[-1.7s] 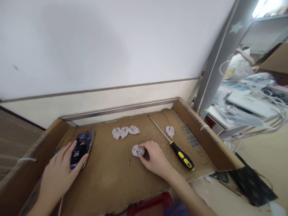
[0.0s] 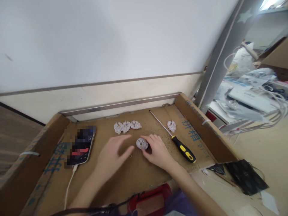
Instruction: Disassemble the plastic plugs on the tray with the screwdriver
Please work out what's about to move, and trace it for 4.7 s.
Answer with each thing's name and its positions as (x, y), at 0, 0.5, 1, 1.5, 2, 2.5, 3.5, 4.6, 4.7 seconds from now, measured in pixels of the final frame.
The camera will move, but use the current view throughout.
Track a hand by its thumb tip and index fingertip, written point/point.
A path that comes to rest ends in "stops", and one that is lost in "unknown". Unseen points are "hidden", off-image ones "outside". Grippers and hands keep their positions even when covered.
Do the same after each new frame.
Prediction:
round white plastic plug: (142, 144) (144, 144) (143, 146) (141, 148) (143, 147) (143, 148) (126, 135) (144, 150) (144, 150)
black and yellow screwdriver: (175, 139) (175, 139) (175, 139) (175, 139) (177, 138) (197, 150) hidden (216, 186) (216, 184)
left hand: (126, 144)/(125, 137) (144, 147)/(144, 140) (144, 151)/(143, 141) (142, 154)/(141, 143) (144, 155)/(143, 142) (144, 155)/(142, 143) (130, 140)/(123, 130) (141, 149)/(143, 148) (141, 150)/(142, 148)
right hand: (144, 149)/(141, 139) (143, 149)/(148, 142) (192, 161)/(194, 152) (142, 148)/(144, 146) (187, 153)/(189, 144) (196, 121)/(201, 125) unknown

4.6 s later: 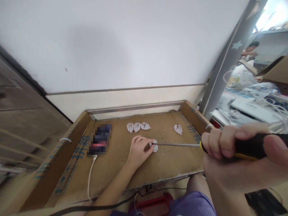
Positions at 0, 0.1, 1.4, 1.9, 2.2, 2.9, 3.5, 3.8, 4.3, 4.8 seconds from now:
black and yellow screwdriver: (209, 146) (209, 145) (194, 136) (185, 129) (181, 129) (169, 115) (163, 115) (163, 121) (162, 117) (156, 120)
left hand: (152, 145)/(153, 143) (152, 145)/(153, 144) (154, 146)/(154, 144) (155, 148)/(154, 141) (156, 148)/(155, 142) (155, 149)/(156, 138) (156, 149)/(156, 140) (157, 147)/(156, 141) stops
right hand: (266, 137)/(241, 141) (266, 135)/(242, 139) (216, 113)/(209, 122) (190, 106)/(191, 115) (184, 107)/(183, 117) (163, 97)/(166, 84) (155, 105)/(153, 97) (153, 111)/(160, 97) (150, 107)/(162, 96) (139, 103)/(150, 99)

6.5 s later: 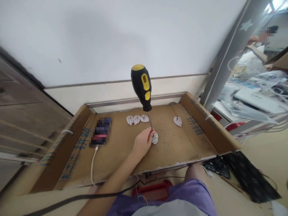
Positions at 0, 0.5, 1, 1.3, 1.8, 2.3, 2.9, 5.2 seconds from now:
black and yellow screwdriver: (147, 106) (154, 108) (150, 104) (154, 108) (156, 109) (161, 107) (158, 107) (158, 110)
left hand: (154, 132)/(155, 132) (154, 133)/(156, 133) (154, 133)/(155, 133) (157, 137)/(157, 132) (157, 139)/(157, 133) (156, 138)/(157, 131) (156, 138)/(156, 132) (132, 142)/(128, 134)

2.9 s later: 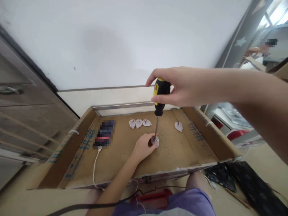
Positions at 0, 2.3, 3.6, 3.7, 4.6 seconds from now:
left hand: (157, 142)/(157, 136) (133, 143)/(130, 136) (156, 141)/(158, 136) stops
right hand: (153, 97)/(155, 86) (154, 103)/(150, 90) (152, 98)/(149, 82) (152, 102)/(141, 84) (157, 102)/(147, 88)

